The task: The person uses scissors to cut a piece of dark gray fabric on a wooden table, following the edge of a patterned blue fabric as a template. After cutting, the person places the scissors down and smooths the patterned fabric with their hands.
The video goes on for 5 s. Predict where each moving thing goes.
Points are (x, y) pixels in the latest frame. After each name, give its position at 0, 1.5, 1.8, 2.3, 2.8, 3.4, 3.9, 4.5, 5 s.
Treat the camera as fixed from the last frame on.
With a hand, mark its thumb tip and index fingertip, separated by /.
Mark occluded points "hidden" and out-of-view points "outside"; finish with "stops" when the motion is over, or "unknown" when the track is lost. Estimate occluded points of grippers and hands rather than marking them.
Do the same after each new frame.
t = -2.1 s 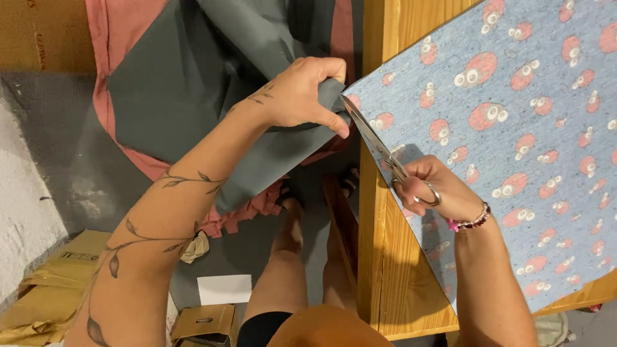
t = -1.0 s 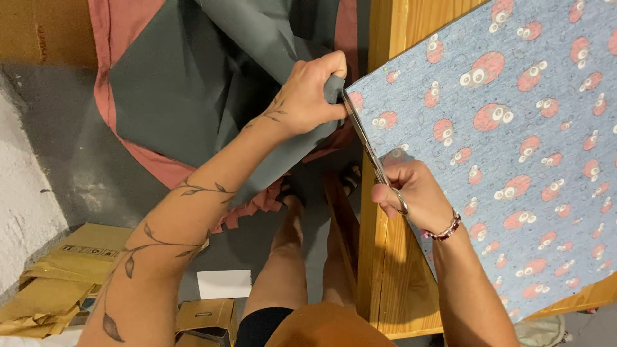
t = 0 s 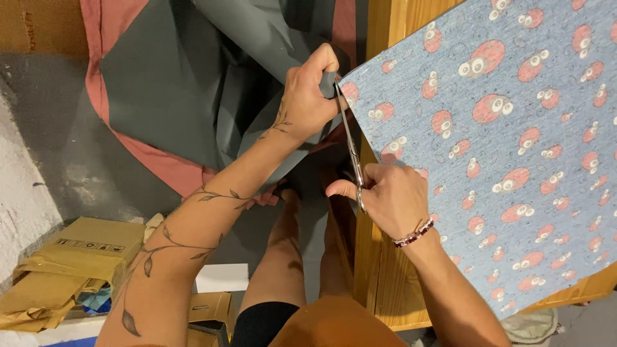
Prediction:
metal scissors: (353, 151) (489, 172) (490, 160) (468, 88) (505, 71) (516, 90) (511, 91) (531, 68) (547, 129)
blue patterned fabric: (511, 143) (535, 159) (537, 150) (582, 157) (598, 137) (599, 150) (602, 148) (594, 142) (558, 137)
dark gray fabric sheet: (214, 82) (225, 88) stops
left hand: (359, 88)/(322, 82) (366, 86)/(357, 69) (383, 84)/(372, 70) (425, 85)/(405, 121) (478, 104)/(480, 92) (502, 137)/(507, 122) (514, 136)/(484, 166) (530, 131)/(458, 164) (328, 124)/(311, 98)
right hand: (330, 190)/(383, 198) (434, 169)/(458, 161) (439, 163)/(466, 154) (488, 125)/(526, 82) (542, 108)/(576, 43) (552, 114)/outside (571, 88)/(592, 81) (541, 115)/(599, 90) (522, 165)/(570, 133)

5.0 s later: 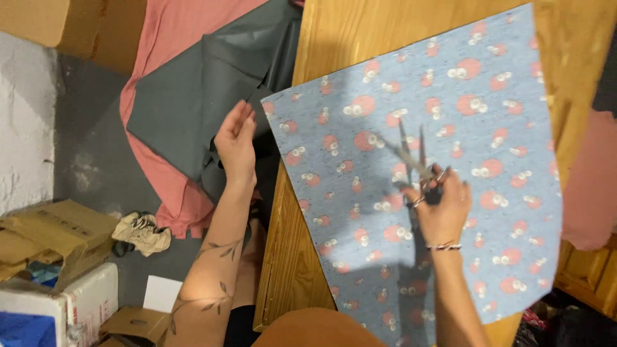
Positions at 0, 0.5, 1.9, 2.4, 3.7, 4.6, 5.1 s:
metal scissors: (416, 167) (421, 241) outside (601, 316) (538, 61) outside outside
blue patterned fabric: (424, 173) (425, 193) (425, 217) (413, 204) (377, 193) (399, 198) (403, 208)
left hand: (250, 121)/(242, 103) (354, 322)/(366, 288) (481, 311)/(448, 282) (466, 293)/(435, 261) (486, 239)/(429, 251) (551, 100)/(527, 48) (539, 11)/(482, 8)
right hand: (400, 192)/(432, 173) (400, 266)/(432, 268) outside outside (569, 84)/(562, 88) outside outside

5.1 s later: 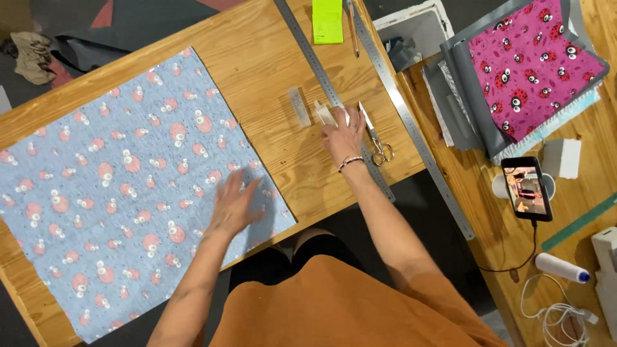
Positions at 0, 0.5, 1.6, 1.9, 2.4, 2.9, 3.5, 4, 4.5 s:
small clear plastic pin box: (299, 107) (304, 112) (311, 118) stops
clear plastic box lid: (325, 116) (331, 118) (338, 121) stops
left hand: (263, 217)/(260, 180) (303, 122)/(313, 111) (312, 134)/(299, 108) (272, 167)/(267, 152) (252, 199)/(246, 186) (285, 225)/(271, 190) (281, 222)/(269, 189) (244, 172)/(229, 141) (244, 170)/(230, 137)
right hand: (324, 143)/(325, 134) (328, 135)/(331, 120) (323, 154)/(324, 150) (313, 117)/(315, 115) (307, 117)/(305, 114) (285, 214)/(286, 202) (285, 220)/(289, 206) (248, 151)/(252, 142) (243, 153)/(249, 141)

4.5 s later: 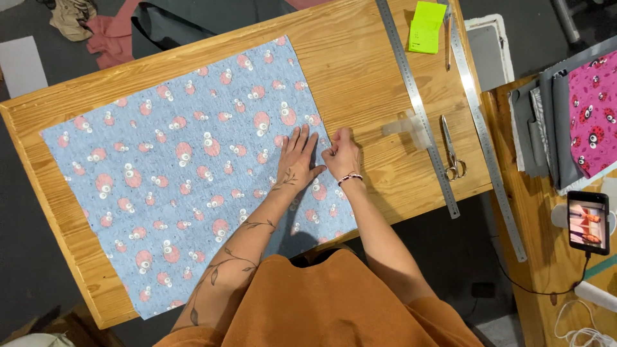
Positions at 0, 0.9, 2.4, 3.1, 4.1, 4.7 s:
left hand: (325, 169)/(317, 134) (264, 80)/(268, 78) (231, 84)/(236, 85) (229, 91)/(230, 89) (148, 111)/(153, 111) (117, 122)/(119, 120)
right hand: (328, 152)/(335, 141) (293, 59)/(297, 58) (253, 48)/(245, 43) (229, 93)/(225, 73) (175, 84)/(164, 74) (119, 129)/(102, 115)

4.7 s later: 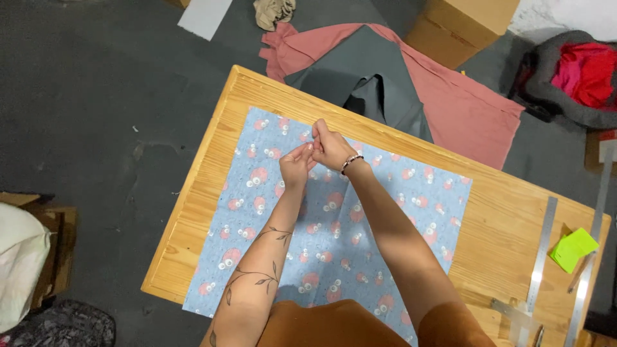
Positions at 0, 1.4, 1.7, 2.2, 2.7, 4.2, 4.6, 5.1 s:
left hand: (313, 145)/(311, 142) (290, 151)/(290, 150) (293, 180)/(292, 177) (288, 252)/(289, 248) (287, 310)/(285, 302) (183, 304)/(188, 297) (199, 227)/(202, 219) (220, 212)/(224, 208)
right hand: (317, 155)/(315, 137) (291, 162)/(295, 146) (296, 185)/(298, 173) (312, 261)/(310, 252) (316, 315)/(318, 279) (190, 290)/(191, 287) (225, 214)/(226, 212) (221, 200)/(223, 194)

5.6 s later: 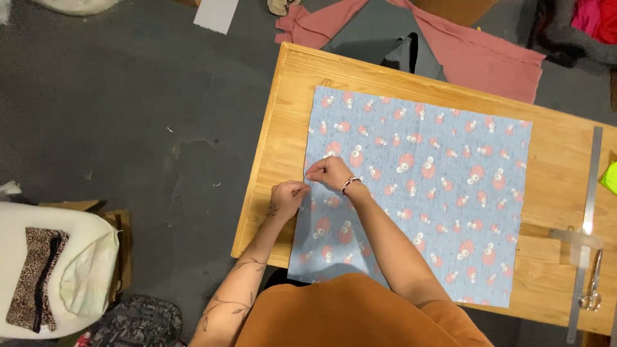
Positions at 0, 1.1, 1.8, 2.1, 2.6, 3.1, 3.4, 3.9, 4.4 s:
small clear plastic pin box: (569, 236) (569, 236) (569, 236) (569, 236) (569, 236) (569, 236) (569, 236) (580, 242) (556, 233)
left hand: (309, 189)/(312, 187) (316, 126)/(313, 125) (317, 116)/(320, 115) (330, 126)/(330, 122) (353, 155)/(349, 152) (396, 185)/(394, 182) (479, 222)/(471, 220) (598, 269)/(600, 238) (612, 258)/outside
right hand: (307, 180)/(306, 174) (326, 118)/(327, 117) (345, 89)/(342, 89) (348, 109)/(350, 107) (352, 158)/(355, 158) (404, 203)/(405, 199) (492, 237)/(498, 234) outside (613, 253)/(608, 250)

